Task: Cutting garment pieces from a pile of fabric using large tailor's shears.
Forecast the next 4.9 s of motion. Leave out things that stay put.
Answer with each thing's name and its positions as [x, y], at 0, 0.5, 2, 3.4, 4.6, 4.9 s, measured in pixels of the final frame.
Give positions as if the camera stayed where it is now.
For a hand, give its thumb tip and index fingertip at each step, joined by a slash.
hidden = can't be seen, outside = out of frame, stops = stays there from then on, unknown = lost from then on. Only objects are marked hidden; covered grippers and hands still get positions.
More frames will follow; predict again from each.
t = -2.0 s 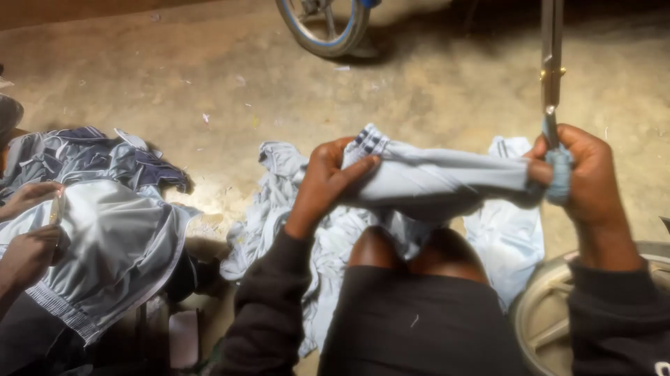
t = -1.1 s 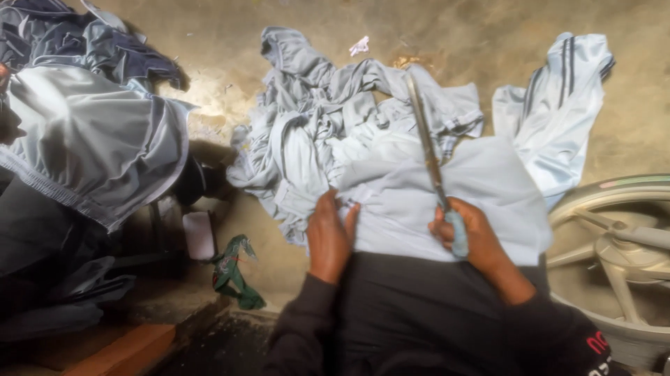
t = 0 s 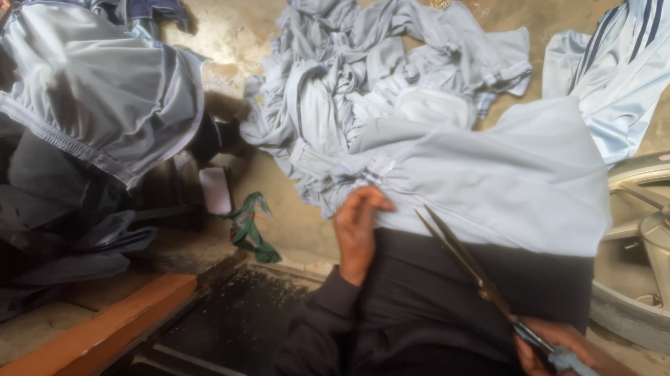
large tailor's shears: [487, 287] [447, 159] [448, 158] [641, 134] [653, 140] [646, 150]
light grey trousers with striped cuffs: [482, 188] [492, 184] [476, 185] [459, 195] [464, 217] [462, 212]
left hand: [373, 195]/[384, 205] [393, 228]/[390, 217] [364, 222]/[359, 222] [480, 275]/[475, 202] [498, 333]/[500, 319] [505, 283]/[495, 283]
right hand: [524, 351]/[531, 364] [449, 223]/[452, 220] [454, 215]/[455, 224] [573, 217]/[586, 215] [594, 210]/[596, 210] [587, 222]/[600, 222]

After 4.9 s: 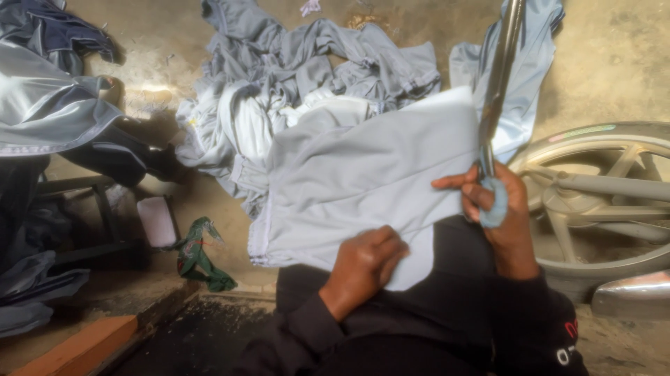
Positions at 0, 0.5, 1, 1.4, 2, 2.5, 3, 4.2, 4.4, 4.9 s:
large tailor's shears: [490, 120] [488, 153] [477, 208] [514, 145] [541, 200] [382, 96] [436, 110] [452, 244] [449, 236] [401, 133]
light grey trousers with striped cuffs: [366, 193] [372, 187] [377, 180] [371, 187] [367, 236] [367, 220] [381, 230] [386, 214] [386, 218] [366, 210]
left hand: [408, 250]/[402, 252] [427, 222]/[426, 218] [398, 197]/[401, 207] [345, 179]/[264, 131] [352, 297]/[355, 273] [327, 193]/[330, 193] [382, 207]/[380, 203] [356, 155]/[361, 149] [363, 202]/[363, 169] [343, 172]/[375, 138]
right hand: [464, 186]/[472, 184] [465, 229]/[470, 222] [497, 282]/[486, 274] [472, 224]/[500, 202] [542, 257]/[531, 235] [378, 155]/[391, 151] [415, 180]/[425, 168] [507, 321]/[466, 304] [498, 314]/[460, 296] [441, 205]/[398, 204]

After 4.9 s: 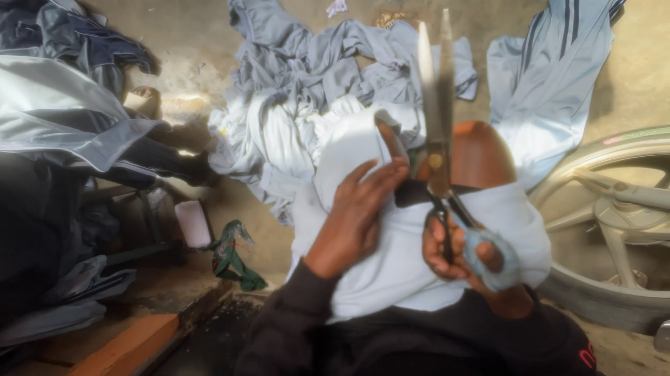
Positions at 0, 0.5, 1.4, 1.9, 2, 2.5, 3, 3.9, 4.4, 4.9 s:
large tailor's shears: [437, 162] [412, 168] [437, 242] [440, 292] [433, 286] [407, 268] [405, 268] [450, 226] [452, 236] [438, 284]
light grey trousers with striped cuffs: [398, 245] [388, 252] [396, 255] [410, 250] [410, 250] [420, 245] [420, 244] [408, 246] stops
left hand: [374, 203]/[409, 169] [351, 207]/[349, 213] [366, 208]/[368, 211] [367, 203]/[369, 207] [371, 208]/[371, 208] [373, 217]/[371, 216] [371, 217]/[370, 216] [384, 205]/[382, 201] [373, 189]/[376, 191] [376, 188]/[379, 193]
right hand: [482, 246]/[433, 236] [428, 227]/[415, 233] [501, 321]/[458, 308] [526, 365]/[476, 350] [508, 354]/[470, 359] [476, 321]/[434, 340] [474, 320]/[430, 340] [486, 291]/[463, 302] [497, 307]/[468, 312] [508, 353]/[476, 358]

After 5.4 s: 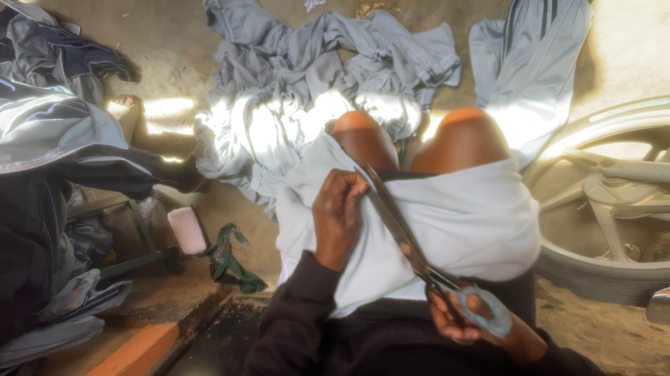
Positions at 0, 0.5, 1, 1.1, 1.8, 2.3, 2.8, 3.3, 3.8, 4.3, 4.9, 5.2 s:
large tailor's shears: [408, 249] [428, 238] [467, 200] [469, 179] [383, 174] [382, 179] [419, 232] [420, 265] [429, 132] [412, 137] [328, 155] [262, 180]
light grey trousers with striped cuffs: [393, 240] [391, 233] [400, 239] [396, 235] [363, 258] [358, 256] [355, 249] [370, 245] [377, 232] [322, 241] [305, 253] [303, 263]
left hand: [358, 182]/[362, 187] [303, 170]/[310, 169] [402, 190]/[388, 185] [400, 194]/[394, 187] [296, 214]/[309, 216] [334, 223]/[330, 212] [302, 207]/[312, 211] [341, 217]/[327, 195] [265, 276]/[267, 268] [303, 229]/[292, 218] [306, 320]/[287, 281] [280, 334]/[292, 317]
right hand: [470, 303]/[442, 311] [471, 298]/[456, 309] [495, 287]/[473, 277] [458, 261]/[462, 250] [386, 247]/[400, 241] [384, 252]/[398, 247] [439, 316]/[442, 303] [493, 330]/[464, 330] [436, 195]/[429, 196] [430, 195]/[425, 200] [357, 204]/[353, 209] [287, 211]/[293, 223]

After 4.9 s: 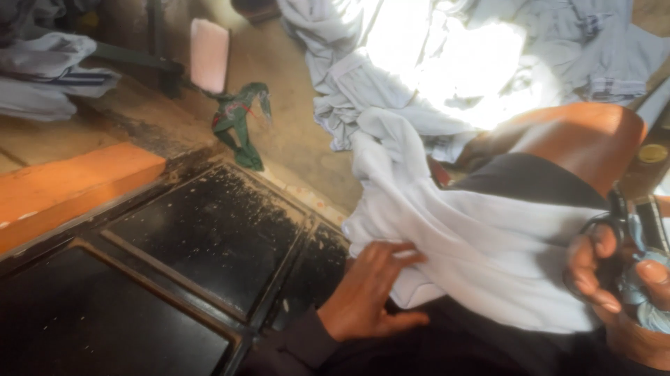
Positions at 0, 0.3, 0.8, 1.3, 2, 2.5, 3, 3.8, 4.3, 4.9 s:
large tailor's shears: [641, 167] [498, 123] [467, 109] [455, 105] [409, 122] [394, 130] [389, 134] [386, 138] [413, 88] [415, 91]
light grey trousers with striped cuffs: [471, 245] [437, 241] [448, 222] [422, 217] [399, 218] [390, 224] [394, 227] [399, 225] [382, 211] [396, 215]
left hand: [428, 319]/[421, 258] [371, 302]/[384, 287] [376, 98]/[340, 124] [346, 145]/[337, 152] [348, 201]/[342, 213] [302, 175]/[304, 152] [362, 152]/[358, 139] [360, 143]/[375, 133] [352, 176]/[338, 153] [377, 216]/[390, 204]
right hand: [643, 266]/[603, 254] [529, 203]/[498, 209] [487, 164]/[465, 178] [477, 156]/[456, 171] [391, 179]/[407, 176] [401, 188]/[404, 180] [393, 187]/[397, 185] [403, 200]/[403, 188] [390, 161]/[406, 152] [398, 170]/[407, 156]

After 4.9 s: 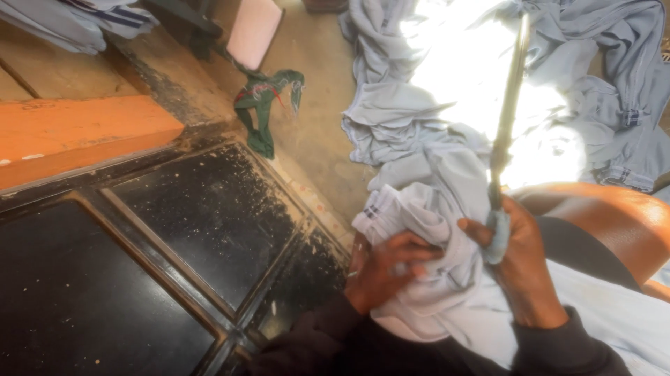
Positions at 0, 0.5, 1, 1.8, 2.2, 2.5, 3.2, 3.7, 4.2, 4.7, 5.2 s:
large tailor's shears: [500, 151] [506, 193] [528, 203] [566, 251] [502, 234] [496, 226] [491, 194] [662, 183] outside outside outside
light grey trousers with striped cuffs: [445, 266] [447, 272] [446, 268] [467, 278] [506, 281] [492, 282] [476, 274] [522, 326] [604, 353] [645, 363] [638, 363]
left hand: [426, 263]/[439, 253] [441, 177]/[453, 181] [416, 182]/[418, 166] [410, 137]/[422, 138] [455, 99]/[468, 97] [444, 114]/[458, 114] [402, 134]/[414, 139] [467, 227]/[494, 244] [582, 302]/[573, 274] [648, 346]/[665, 334] [629, 331]/[642, 319]
right hand: [459, 222]/[470, 210] [463, 266]/[470, 242] [474, 272]/[495, 268] [603, 354]/[551, 313] [559, 343]/[509, 319] [543, 306]/[495, 299] [491, 262]/[502, 264] [521, 264]/[562, 261] [610, 342]/[647, 354] [618, 330]/[647, 338] [664, 365]/outside

